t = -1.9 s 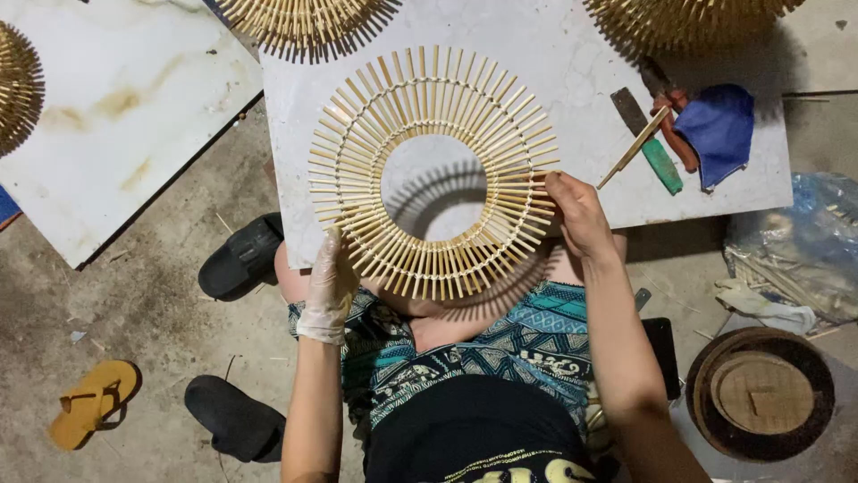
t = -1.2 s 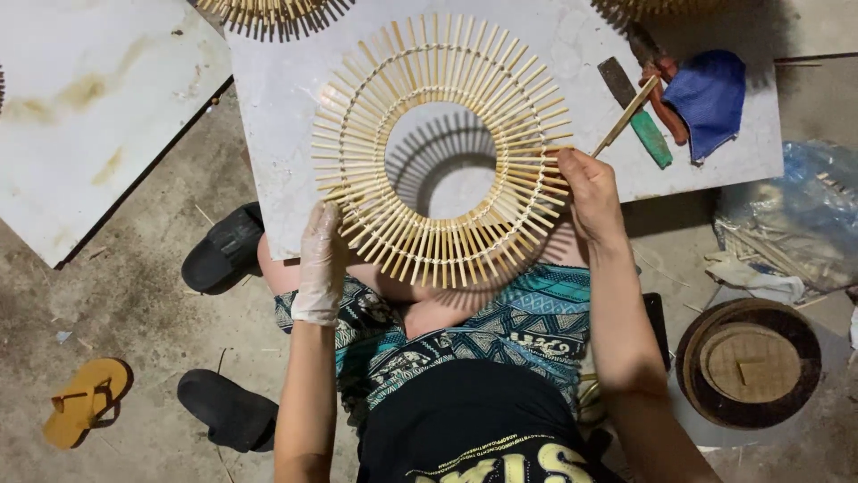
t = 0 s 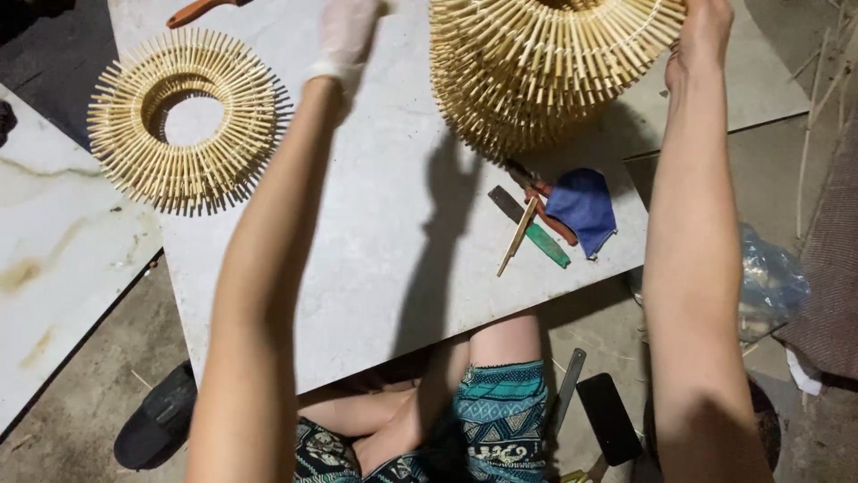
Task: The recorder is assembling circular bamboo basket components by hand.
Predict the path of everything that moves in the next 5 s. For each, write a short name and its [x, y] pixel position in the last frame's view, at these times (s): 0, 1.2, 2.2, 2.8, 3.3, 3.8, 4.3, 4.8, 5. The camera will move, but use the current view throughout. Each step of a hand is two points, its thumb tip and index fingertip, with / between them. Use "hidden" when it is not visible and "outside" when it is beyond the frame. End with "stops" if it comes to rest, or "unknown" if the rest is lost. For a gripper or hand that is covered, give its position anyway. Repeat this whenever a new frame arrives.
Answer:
bamboo spoke ring: [558, 20] [450, 74] stops
bamboo spoke ring: [185, 117] [272, 226] [344, 257] [350, 242] [355, 243] [343, 262] [340, 266] [318, 230] [324, 253]
left hand: [381, 1]/[387, 13] [214, 261]/[270, 233] [356, 250]/[336, 207] [325, 262]/[305, 235] [375, 230]/[348, 197] [403, 295]/[391, 235] [404, 297]/[395, 243] [327, 310]/[333, 304] [221, 329]/[233, 300]
right hand: outside [422, 345]/[416, 342] [384, 349]/[380, 350] [480, 271]/[465, 266] [396, 329]/[400, 339] [417, 345]/[414, 351] [413, 352]/[405, 353] [430, 272]/[436, 255] [425, 225]/[432, 206]

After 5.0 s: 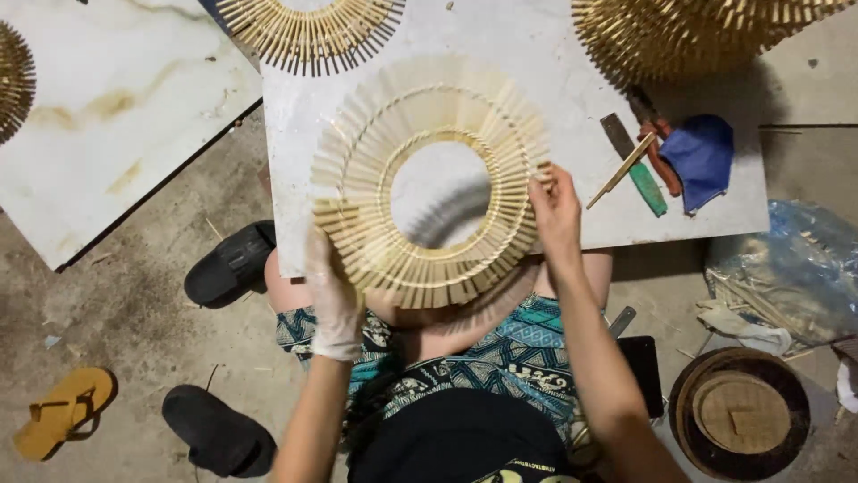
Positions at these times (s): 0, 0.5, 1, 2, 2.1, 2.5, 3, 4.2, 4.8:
bamboo spoke ring: [434, 185] [457, 232] [455, 238] [456, 235] [458, 235] [458, 237] [456, 240] [450, 235] [462, 239]
left hand: [321, 234]/[331, 209] [413, 265]/[405, 280] [453, 199]/[431, 154] [459, 199]/[450, 149] [460, 198]/[450, 150] [453, 203]/[438, 158] [457, 207]/[448, 157] [464, 208]/[468, 156] [456, 205]/[444, 152]
right hand: [532, 184]/[541, 166] [484, 142]/[488, 136] [444, 145]/[440, 143] [457, 141]/[461, 139] [448, 139]/[446, 137] [447, 141]/[443, 136] [461, 150]/[455, 148] [488, 160]/[487, 150] [455, 150]/[451, 147]

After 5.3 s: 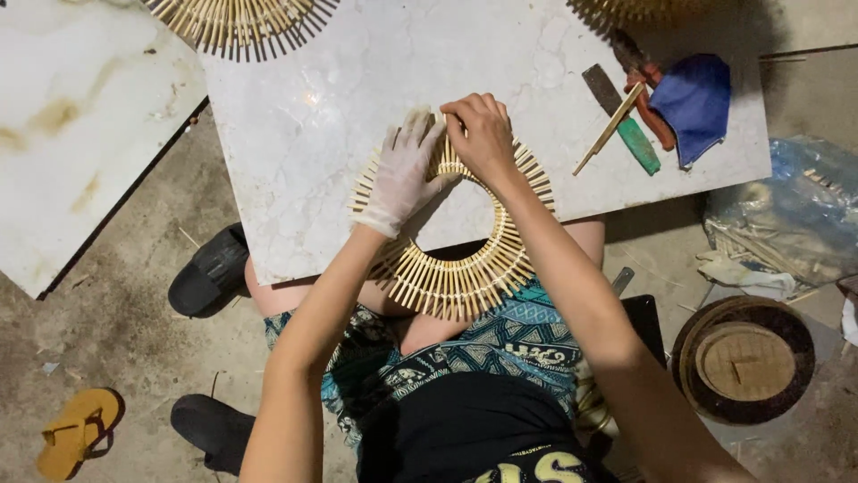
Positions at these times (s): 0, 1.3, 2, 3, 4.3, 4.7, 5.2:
left hand: [455, 178]/[439, 117] [464, 184]/[463, 123] [451, 186]/[421, 125] [455, 178]/[439, 121] [458, 178]/[444, 123] [436, 196]/[402, 141] [448, 183]/[427, 132]
right hand: [450, 116]/[445, 110] [479, 123]/[480, 111] [442, 117]/[439, 105] [448, 114]/[448, 110] [453, 118]/[450, 111] [451, 119]/[448, 104] [429, 126]/[423, 119]

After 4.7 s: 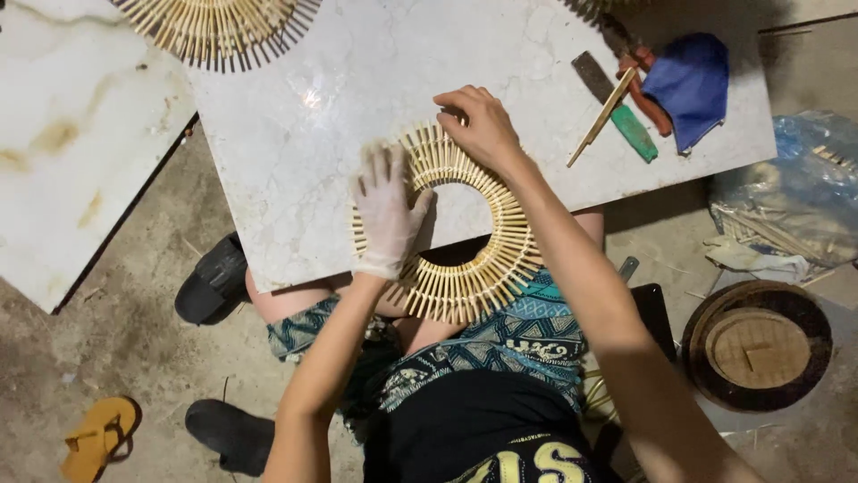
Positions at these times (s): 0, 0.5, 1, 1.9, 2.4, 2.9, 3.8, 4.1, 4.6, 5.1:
left hand: [431, 195]/[393, 142] [442, 181]/[418, 132] [443, 185]/[421, 130] [466, 183]/[449, 123] [450, 190]/[421, 134] [448, 195]/[422, 136] [448, 185]/[422, 129] [446, 186]/[423, 129] [453, 188]/[446, 131] [433, 195]/[401, 145]
right hand: [441, 117]/[438, 103] [420, 126]/[414, 119] [453, 111]/[448, 95] [481, 123]/[477, 117] [427, 128]/[425, 127] [444, 132]/[445, 127] [434, 122]/[433, 119] [444, 120]/[444, 110] [462, 126]/[461, 120] [488, 111]/[487, 98]

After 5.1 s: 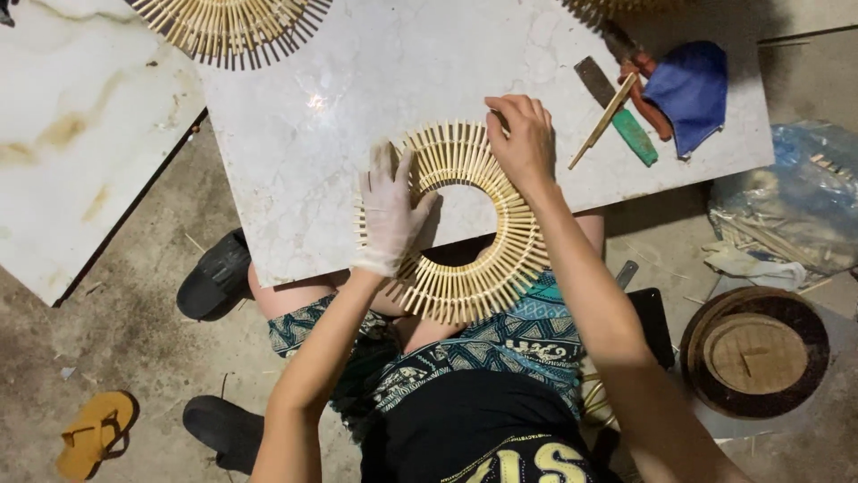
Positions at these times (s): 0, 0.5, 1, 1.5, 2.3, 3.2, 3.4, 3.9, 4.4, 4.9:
left hand: [435, 197]/[405, 148] [447, 187]/[422, 136] [452, 188]/[433, 129] [465, 196]/[464, 133] [435, 196]/[407, 150] [442, 190]/[416, 134] [445, 195]/[420, 139] [451, 194]/[432, 134] [459, 193]/[453, 134] [439, 193]/[405, 147]
right hand: [490, 116]/[489, 103] [435, 130]/[427, 125] [464, 117]/[464, 110] [479, 128]/[481, 120] [450, 116]/[448, 108] [423, 125]/[422, 127] [432, 129]/[431, 126] [454, 128]/[452, 122] [470, 137]/[470, 124] [470, 117]/[474, 92]

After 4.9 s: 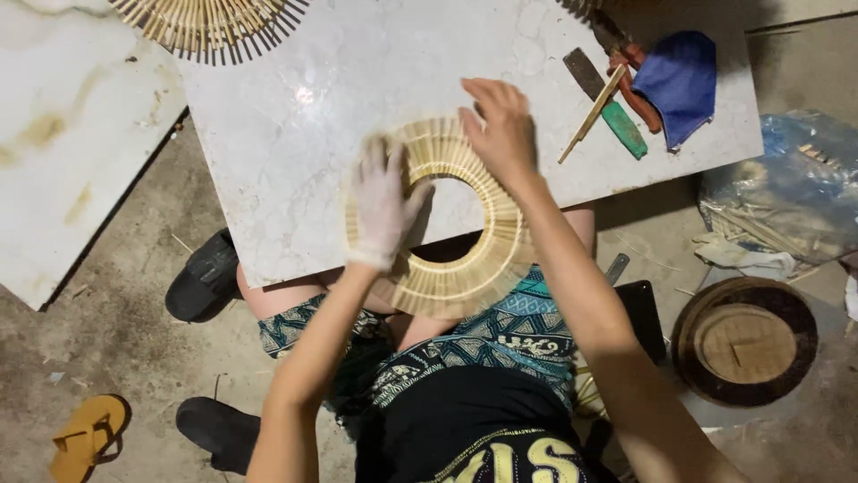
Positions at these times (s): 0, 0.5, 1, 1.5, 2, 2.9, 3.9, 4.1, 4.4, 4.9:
bamboo spoke ring: [441, 216] [448, 218] [443, 217] [443, 220] [444, 220] [447, 215] [444, 213] [445, 213] [447, 210] [427, 155]
left hand: [431, 187]/[396, 140] [435, 179]/[412, 125] [436, 177]/[421, 123] [441, 188]/[421, 124] [440, 183]/[421, 131] [456, 184]/[450, 125] [466, 184]/[466, 126] [460, 183]/[458, 130] [475, 270]/[470, 230] [368, 183]/[397, 167]
right hand: [462, 109]/[466, 83] [416, 115]/[417, 114] [437, 115]/[433, 111] [462, 112]/[460, 100] [437, 120]/[431, 113] [477, 116]/[478, 105] [499, 126]/[498, 122] [508, 128]/[513, 116] [579, 142]/[575, 133] [606, 175]/[600, 163]

